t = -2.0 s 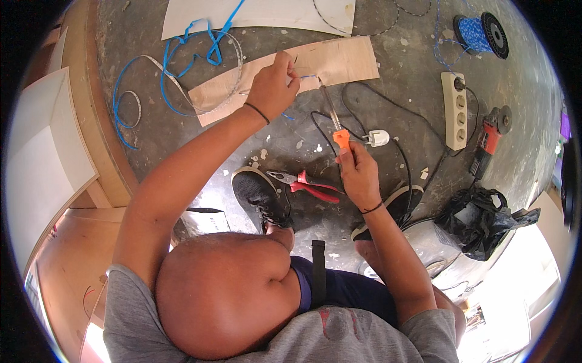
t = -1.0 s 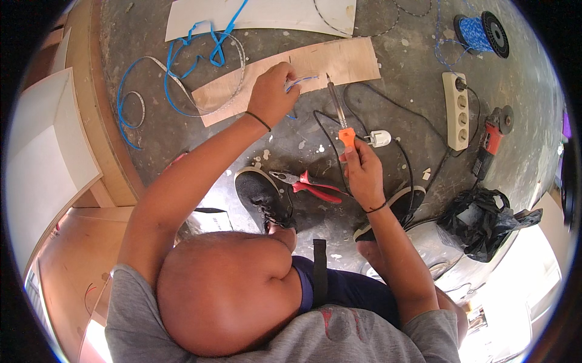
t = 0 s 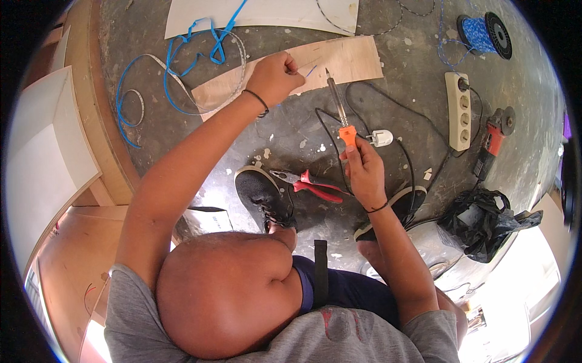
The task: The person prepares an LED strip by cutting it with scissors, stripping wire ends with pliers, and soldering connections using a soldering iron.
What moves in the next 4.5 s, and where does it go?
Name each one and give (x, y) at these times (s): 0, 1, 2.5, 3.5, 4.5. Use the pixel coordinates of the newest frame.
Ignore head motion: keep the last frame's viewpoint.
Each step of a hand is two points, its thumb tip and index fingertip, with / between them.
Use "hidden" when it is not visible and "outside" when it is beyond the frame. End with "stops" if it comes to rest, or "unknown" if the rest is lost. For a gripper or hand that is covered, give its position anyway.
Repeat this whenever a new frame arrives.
orange-handled soldering iron: (346, 129) (351, 126) (349, 127) (373, 118) (424, 107)
short blue wire piece: (300, 80) (294, 89) (295, 88) (291, 65) (253, 78)
left hand: (301, 80)/(290, 72) (303, 81)/(304, 77) (303, 79)/(307, 75) (291, 69)/(288, 63) (277, 79)/(268, 77)
right hand: (350, 147)/(346, 144) (355, 144)/(350, 138) (354, 144)/(350, 136) (372, 136)/(370, 130) (418, 119)/(429, 112)

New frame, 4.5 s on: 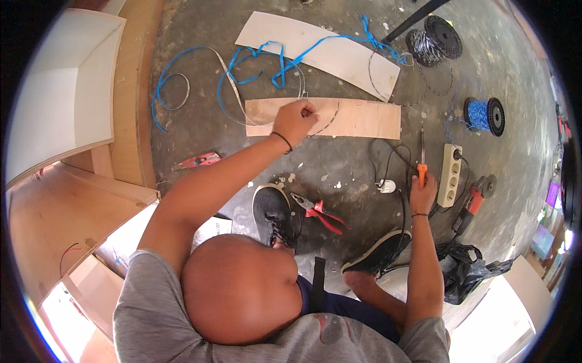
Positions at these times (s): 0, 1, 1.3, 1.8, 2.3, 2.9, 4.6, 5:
short blue wire piece: (306, 111) (295, 121) stops
white LED strip with blue backing: (240, 102) (255, 105) (249, 85) (242, 55) outside (127, 82) (154, 74) (185, 39)
left hand: (319, 118)/(311, 114) (263, 88)/(262, 86) (247, 86)/(249, 86) (232, 61)/(237, 52) (149, 46)/(152, 46) (109, 43)/(119, 32) (107, 109)/(108, 116) (206, 43)/(206, 38)
right hand: (415, 177)/(424, 173) (324, 218)/(322, 201) (309, 172)/(314, 154) (263, 81)/(274, 67) unknown

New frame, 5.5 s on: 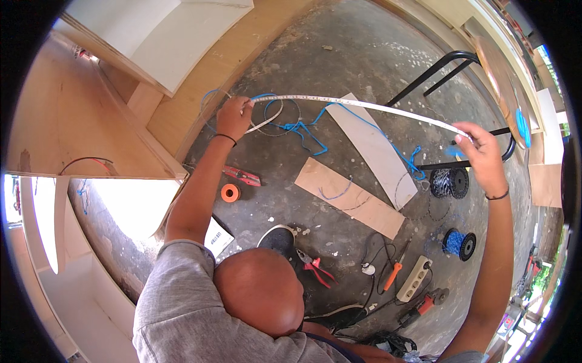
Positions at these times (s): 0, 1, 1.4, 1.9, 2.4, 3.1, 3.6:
white LED strip with blue backing: (291, 97) (349, 162) (369, 159) (370, 160) (374, 174) (364, 166) (368, 173)
left hand: (249, 105)/(247, 100) (363, 163)/(367, 152) (361, 159)/(361, 162) (359, 161)/(358, 161) (372, 176)/(372, 172) (362, 170)/(359, 172) (365, 177)/(365, 179)
right hand: (457, 138)/(453, 131) (385, 168)/(376, 153) (402, 168)/(403, 149) (402, 167)/(402, 154) (398, 170)/(405, 152) (525, 117)/(528, 115) (521, 123)/(527, 127)

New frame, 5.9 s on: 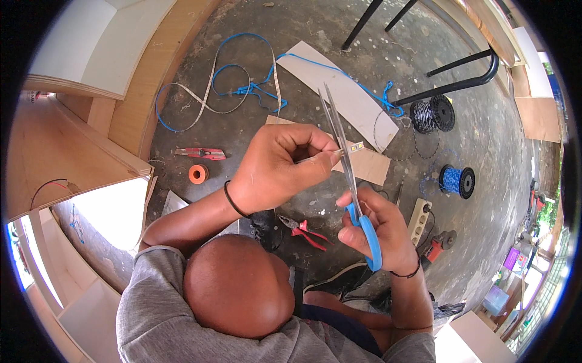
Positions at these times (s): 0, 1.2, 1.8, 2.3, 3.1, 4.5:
short black-and-white wire piece: (335, 156) (335, 156) (335, 156) (335, 156) (335, 156) (351, 188)
white LED strip with blue backing: (338, 152) (336, 160) (298, 165) (275, 142) (322, 137) (356, 149)
blue-handled scissors: (354, 195) (353, 200) (330, 202) (335, 227) (324, 231) (332, 230)
left hand: (334, 159)/(331, 159) (333, 162)/(332, 163) (311, 170)/(309, 172) (290, 149)/(290, 144) (326, 143)/(329, 141) (349, 149)/(353, 154)
right hand: (336, 236)/(341, 203) (333, 240)/(342, 211) (314, 231)/(322, 211) (341, 239)/(342, 227) (328, 244)/(330, 242) (355, 199)/(356, 195)

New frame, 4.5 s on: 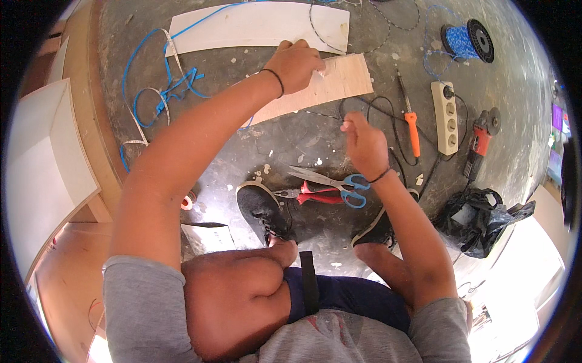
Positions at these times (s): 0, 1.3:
short black-and-white wire piece: (335, 117) (339, 133)
white LED strip with blue backing: (314, 67) (296, 62)
left hand: (305, 73)/(315, 74) (291, 57)/(299, 65)
right hand: (347, 127)/(346, 120) (328, 208)/(322, 188)

